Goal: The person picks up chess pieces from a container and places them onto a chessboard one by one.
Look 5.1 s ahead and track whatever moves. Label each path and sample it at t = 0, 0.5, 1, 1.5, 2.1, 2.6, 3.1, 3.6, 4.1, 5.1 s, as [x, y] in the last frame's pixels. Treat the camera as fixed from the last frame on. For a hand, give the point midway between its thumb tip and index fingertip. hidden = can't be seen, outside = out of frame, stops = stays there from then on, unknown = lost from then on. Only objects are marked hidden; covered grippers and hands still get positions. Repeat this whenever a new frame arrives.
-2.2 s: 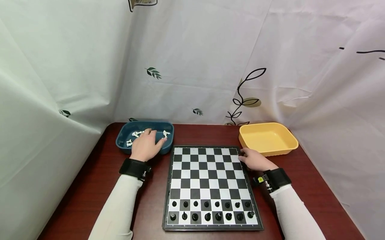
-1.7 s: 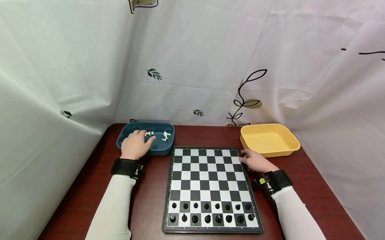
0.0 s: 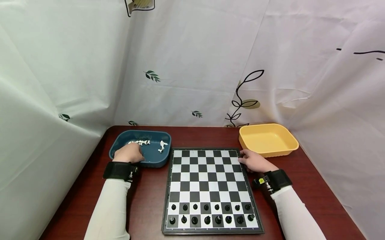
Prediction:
white chess piece: hidden hidden hidden hidden [148, 142] [151, 141] [161, 139] [179, 142] [200, 148] [214, 154]
left hand: [141, 162] [144, 159] [139, 154] [139, 154] [146, 144] [151, 137] [160, 138] [180, 141] [201, 148] [217, 154]

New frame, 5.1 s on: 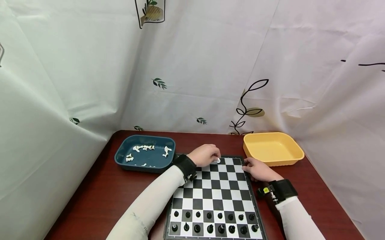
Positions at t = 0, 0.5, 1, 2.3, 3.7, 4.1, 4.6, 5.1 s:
white chess piece: [218, 160] [225, 160] [228, 161] stops
left hand: [220, 160] [226, 160] [230, 161] [232, 159] [211, 143] [192, 136] [168, 132] [161, 134]

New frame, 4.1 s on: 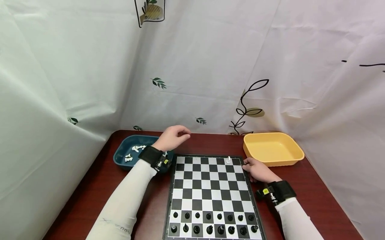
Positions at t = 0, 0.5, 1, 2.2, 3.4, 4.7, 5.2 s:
white chess piece: hidden hidden hidden [167, 152] [166, 154] [173, 144] [190, 143]
left hand: [192, 136] [167, 132] [160, 134] [166, 156] [164, 157] [174, 142] [192, 140]

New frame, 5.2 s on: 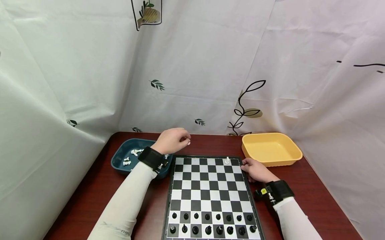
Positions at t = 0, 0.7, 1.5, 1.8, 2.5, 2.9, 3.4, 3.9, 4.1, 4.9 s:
white chess piece: [189, 143] [213, 148] [231, 153] [234, 156] [235, 160] stops
left hand: [190, 141] [215, 147] [233, 152] [236, 155] [238, 160] [237, 161] [237, 161] [238, 161] [238, 161] [225, 140]

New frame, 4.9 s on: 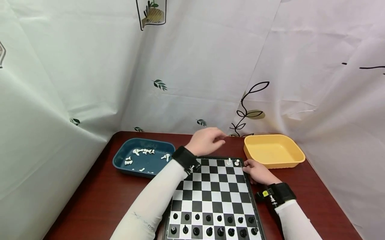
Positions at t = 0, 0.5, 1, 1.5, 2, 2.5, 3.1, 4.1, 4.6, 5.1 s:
left hand: [227, 141] [195, 132] [171, 134] [166, 143] [167, 151] [168, 153] [169, 159] stops

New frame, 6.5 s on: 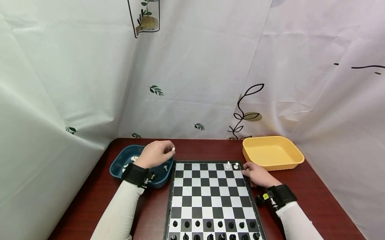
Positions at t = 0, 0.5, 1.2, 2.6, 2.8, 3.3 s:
white chess piece: [173, 149] [185, 150] [207, 154] [219, 163] [220, 164] [221, 166]
left hand: [174, 153] [187, 154] [209, 157] [222, 166] stops

